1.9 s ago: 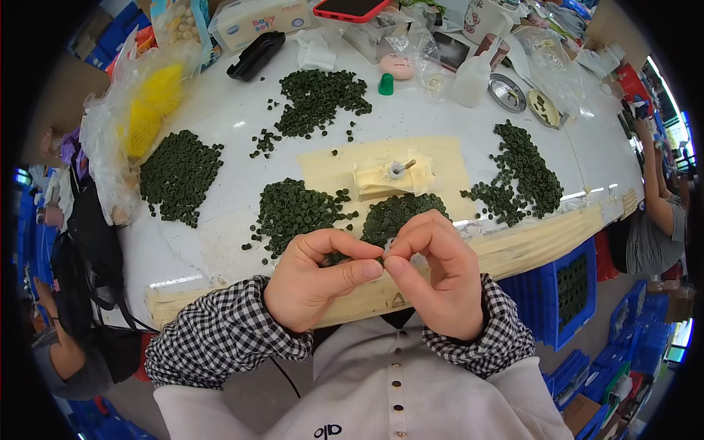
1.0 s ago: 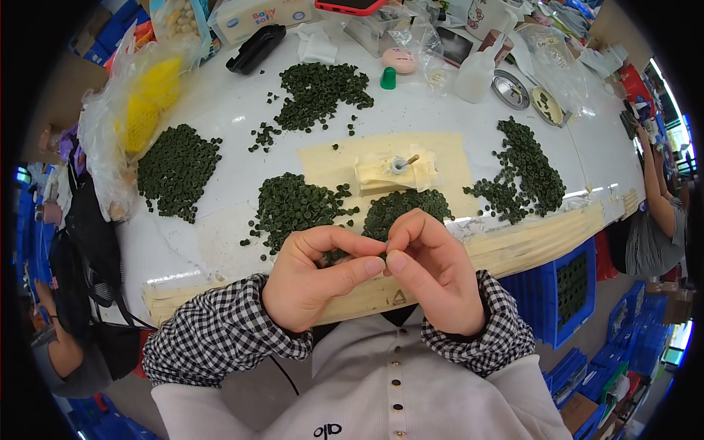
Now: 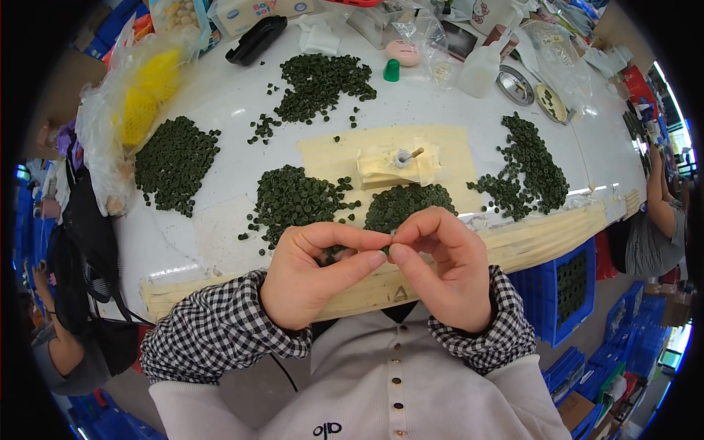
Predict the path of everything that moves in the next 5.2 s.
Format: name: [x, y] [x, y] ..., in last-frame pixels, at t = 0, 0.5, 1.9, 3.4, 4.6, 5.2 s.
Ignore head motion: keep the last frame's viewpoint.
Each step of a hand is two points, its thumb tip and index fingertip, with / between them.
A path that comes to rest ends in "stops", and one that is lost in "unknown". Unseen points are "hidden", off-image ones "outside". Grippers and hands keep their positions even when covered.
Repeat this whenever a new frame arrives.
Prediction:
handful of small dark green caps: [331, 254] [334, 251] hidden [358, 278] hidden [362, 243]
left hand: [375, 261]/[385, 242] [379, 255]/[387, 236] [338, 229]/[348, 235] [363, 233]/[392, 224] [381, 231]/[395, 212] [384, 241]/[392, 217]
right hand: [398, 250]/[401, 240] [400, 254]/[403, 244] [445, 228]/[447, 218] [441, 231]/[438, 215] [439, 227]/[427, 219] [429, 233]/[425, 218]

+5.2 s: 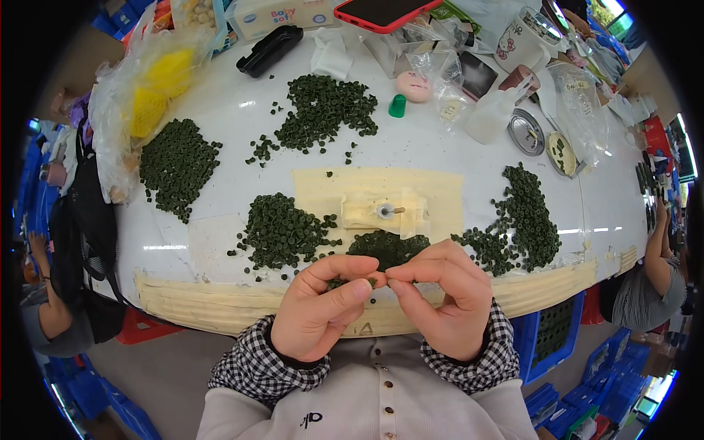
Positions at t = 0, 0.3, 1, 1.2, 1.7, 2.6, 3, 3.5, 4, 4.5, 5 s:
handful of small dark green caps: [336, 284] [335, 288] [348, 299] [351, 304] [332, 300] [327, 302] [283, 301] [319, 311] [337, 313] [335, 320] [336, 285]
small dark green cap: [372, 282] [378, 282] [396, 308] [399, 309] [383, 294] [374, 294] hidden hidden hidden hidden hidden
left hand: [356, 285]/[368, 264] [364, 289]/[369, 273] [381, 303]/[388, 296] [387, 308]/[394, 305] [371, 301]/[377, 298] [364, 296]/[370, 291] [288, 264]/[304, 249] [319, 268]/[352, 279] [344, 270]/[373, 275] [345, 265]/[374, 288] [359, 278]/[370, 277]
right hand: [401, 284]/[397, 272] [398, 283]/[398, 272] [401, 312]/[402, 300] [404, 310]/[405, 301] [395, 297]/[389, 285] [386, 298]/[380, 286] [406, 283]/[408, 276] [393, 278]/[394, 270] [413, 276]/[412, 263] [407, 289]/[408, 280] [404, 294]/[406, 284]

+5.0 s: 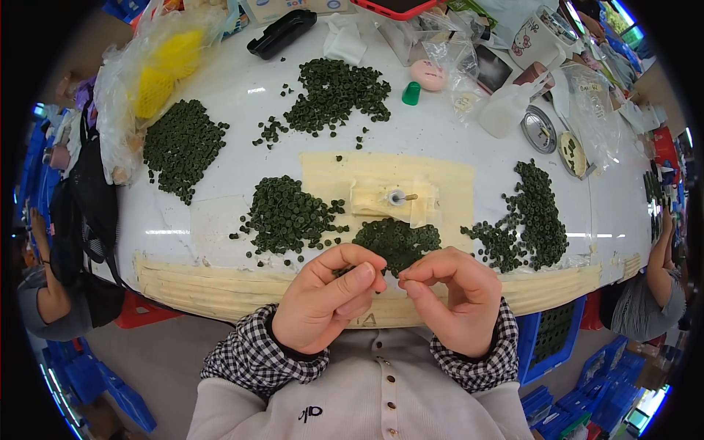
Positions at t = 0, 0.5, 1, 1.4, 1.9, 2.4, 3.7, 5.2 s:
handful of small dark green caps: [341, 273] [341, 275] [342, 277] [340, 280] [342, 284] [334, 288] [336, 296] [328, 301]
small dark green cap: hidden hidden hidden [379, 279] [385, 283] [385, 287] [388, 294] hidden
left hand: [365, 266]/[377, 266] [355, 266]/[381, 262] [363, 270]/[385, 258] [363, 275]/[380, 269] [372, 288]/[378, 271] [378, 298]/[377, 280] [378, 297]/[382, 291] [333, 258]/[356, 260]
right hand: [411, 285]/[413, 275] [407, 286]/[409, 276] [408, 288]/[410, 278] [410, 289]/[411, 276] [404, 287]/[405, 277] [401, 289]/[403, 278] [401, 297]/[403, 285] [417, 258]/[417, 253]

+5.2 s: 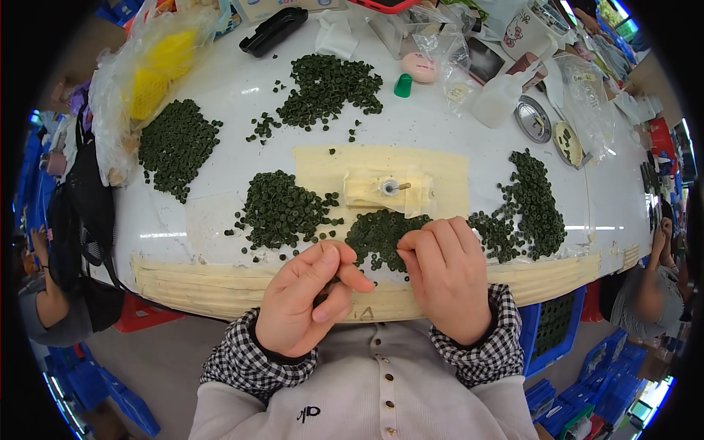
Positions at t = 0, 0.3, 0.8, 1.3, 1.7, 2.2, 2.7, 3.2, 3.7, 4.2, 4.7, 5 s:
handful of small dark green caps: [323, 295] [332, 299] [334, 291] [336, 284] [337, 277] [341, 281] [340, 294] [339, 289] [339, 283] [344, 287] [342, 285] [337, 288]
small dark green cap: hidden hidden hidden [370, 269] [375, 271] [389, 277] [395, 285] [394, 283] [389, 277] [393, 286] stops
left hand: [328, 251]/[352, 253] [346, 258]/[376, 251] [357, 269]/[367, 266] [352, 266]/[374, 257] [361, 274]/[376, 257] [376, 284]/[383, 265] [383, 294]/[394, 276] [381, 288]/[389, 274] [379, 287]/[386, 268] [383, 293]/[389, 286] stops
right hand: [413, 250]/[414, 245] [423, 257]/[422, 244] [419, 279]/[416, 265] [416, 283]/[408, 264] [417, 277]/[417, 262] [400, 284]/[399, 272] [403, 287]/[415, 273] [403, 288]/[404, 273] stops

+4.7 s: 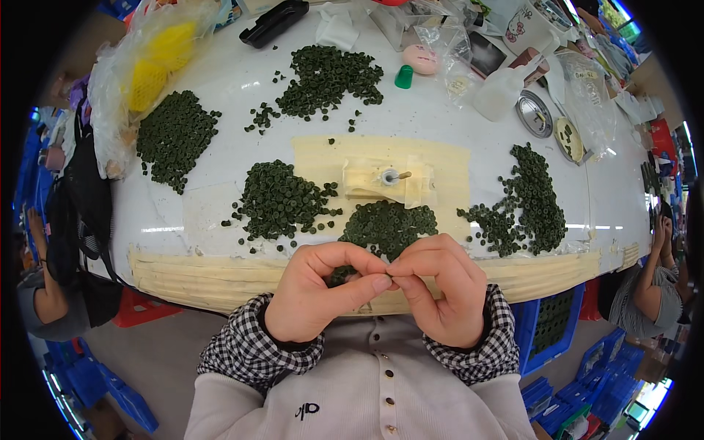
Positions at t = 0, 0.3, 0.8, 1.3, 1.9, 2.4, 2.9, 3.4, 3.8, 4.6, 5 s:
handful of small dark green caps: [340, 276] [336, 279] [335, 280] [326, 283] [316, 287] hidden hidden hidden [340, 266] [330, 268] [331, 273]
left hand: [378, 284]/[385, 276] [379, 283]/[384, 275] [379, 284]/[381, 278] [316, 237]/[333, 245] [326, 239]/[354, 233] [339, 251]/[364, 234] [341, 254]/[364, 245] [364, 262]/[377, 245] [376, 274]/[379, 252] [380, 276]/[381, 259] [377, 274]/[384, 259]
right hand: [397, 273]/[398, 264] [399, 276]/[399, 263] [397, 278]/[396, 267] [430, 247]/[432, 238] [402, 244]/[407, 239] [420, 246]/[416, 233] [415, 266]/[422, 256] [406, 265]/[405, 254] [405, 263]/[407, 254] [402, 272]/[401, 259] [401, 269]/[406, 260]

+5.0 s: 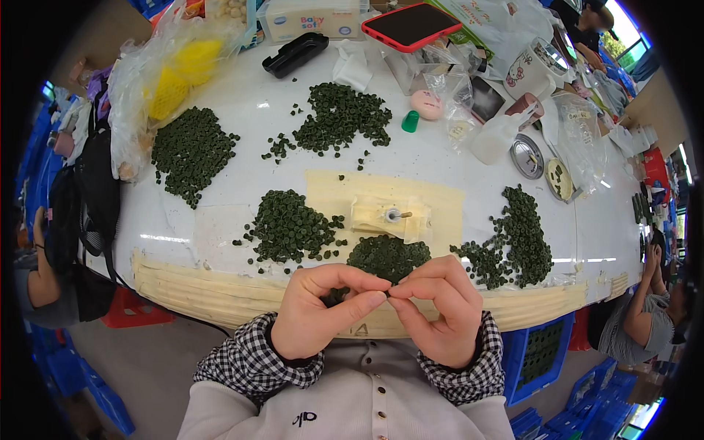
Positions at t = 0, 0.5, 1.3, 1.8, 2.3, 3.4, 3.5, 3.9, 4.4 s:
handful of small dark green caps: [334, 296] [332, 300] [291, 281] [280, 295] [327, 298] hidden hidden [346, 288] [341, 294]
small dark green cap: [387, 294] [385, 294] [332, 272] hidden hidden hidden hidden hidden hidden
left hand: [375, 299]/[383, 286] [374, 298]/[380, 276] [319, 274]/[321, 257] [283, 264]/[289, 235] [338, 289]/[361, 255] [362, 274]/[385, 274] [360, 275]/[384, 275] [368, 287]/[385, 275] [379, 302]/[382, 283]
right hand: [397, 296]/[403, 288] [396, 297]/[398, 287] [428, 278]/[433, 270] [405, 281]/[409, 274] [424, 275]/[426, 265] [404, 298]/[405, 288] [404, 299]/[402, 286] [404, 301]/[405, 286] [401, 300]/[406, 291]

